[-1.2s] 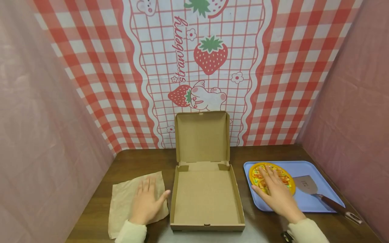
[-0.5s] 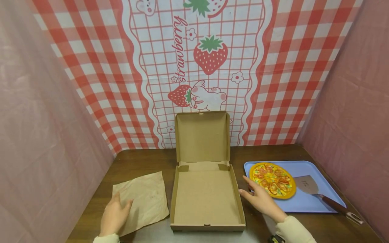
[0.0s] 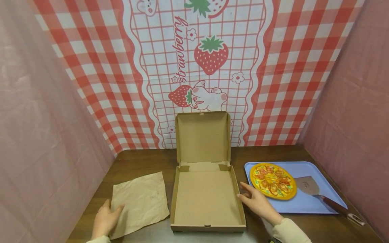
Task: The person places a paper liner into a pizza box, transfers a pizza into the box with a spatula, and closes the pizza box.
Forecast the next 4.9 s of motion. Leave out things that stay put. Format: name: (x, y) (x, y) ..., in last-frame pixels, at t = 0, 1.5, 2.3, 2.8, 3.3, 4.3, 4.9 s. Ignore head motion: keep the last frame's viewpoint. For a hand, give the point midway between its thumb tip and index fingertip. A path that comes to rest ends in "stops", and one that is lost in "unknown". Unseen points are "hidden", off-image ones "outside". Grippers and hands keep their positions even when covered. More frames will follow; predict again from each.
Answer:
brown paper liner: (140, 202) (138, 204) (134, 195) (139, 186) (153, 179) (193, 183) (202, 190)
left hand: (120, 200) (115, 209) (113, 204) (120, 198) (133, 191) (171, 188) (180, 190)

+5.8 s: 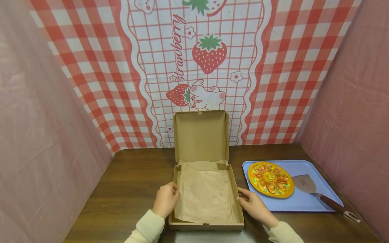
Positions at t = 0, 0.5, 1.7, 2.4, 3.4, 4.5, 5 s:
left hand: (182, 190) (181, 192) (183, 193) (195, 184) (248, 186) (268, 201) (259, 198)
right hand: (239, 192) (240, 192) (239, 192) (239, 192) (302, 179) (324, 192) (329, 197)

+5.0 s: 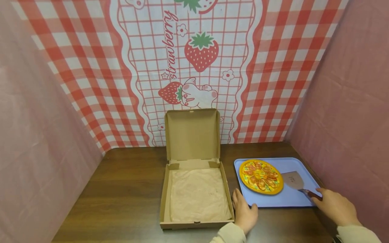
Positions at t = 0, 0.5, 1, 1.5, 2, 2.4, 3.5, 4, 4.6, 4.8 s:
metal spatula with wooden handle: (306, 192) (306, 191) (308, 190) (314, 184) (315, 189) (313, 190) (296, 190) (287, 188) stops
right hand: (316, 192) (316, 197) (318, 195) (326, 190) (332, 192) (330, 193) (313, 193) (303, 191) (297, 189) (297, 190)

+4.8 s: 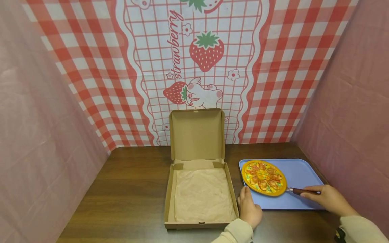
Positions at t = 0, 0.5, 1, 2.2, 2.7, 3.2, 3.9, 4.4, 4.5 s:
yellow toy pizza: (264, 178) (264, 178) (264, 178) (267, 171) (262, 165) (248, 160) (222, 167) (212, 172) (210, 174)
metal spatula with wooden handle: (292, 190) (290, 189) (290, 190) (295, 185) (290, 178) (278, 172) (251, 175) (241, 178) (239, 180)
left hand: (255, 194) (255, 194) (254, 194) (256, 191) (235, 171) (204, 170) (173, 185) (173, 189) (173, 189)
right hand: (304, 193) (301, 191) (301, 193) (307, 188) (303, 181) (289, 175) (263, 176) (252, 179) (250, 181)

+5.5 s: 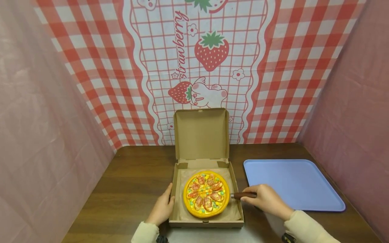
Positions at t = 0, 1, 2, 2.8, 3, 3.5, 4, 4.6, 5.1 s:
metal spatula with wooden handle: (235, 195) (233, 195) (235, 189) (237, 186) (238, 184) (239, 181) (239, 180) (239, 178) (242, 174)
right hand: (244, 195) (243, 195) (247, 192) (248, 187) (249, 186) (251, 185) (251, 183) (251, 182) (253, 178)

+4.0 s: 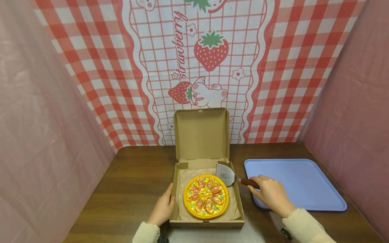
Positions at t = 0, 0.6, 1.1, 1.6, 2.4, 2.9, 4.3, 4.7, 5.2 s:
metal spatula with wooden handle: (239, 180) (240, 178) (242, 174) (253, 171) (299, 178) (313, 186) (312, 191) stops
right hand: (252, 183) (252, 182) (254, 178) (266, 176) (312, 183) (326, 191) (324, 185) (291, 177) (253, 164)

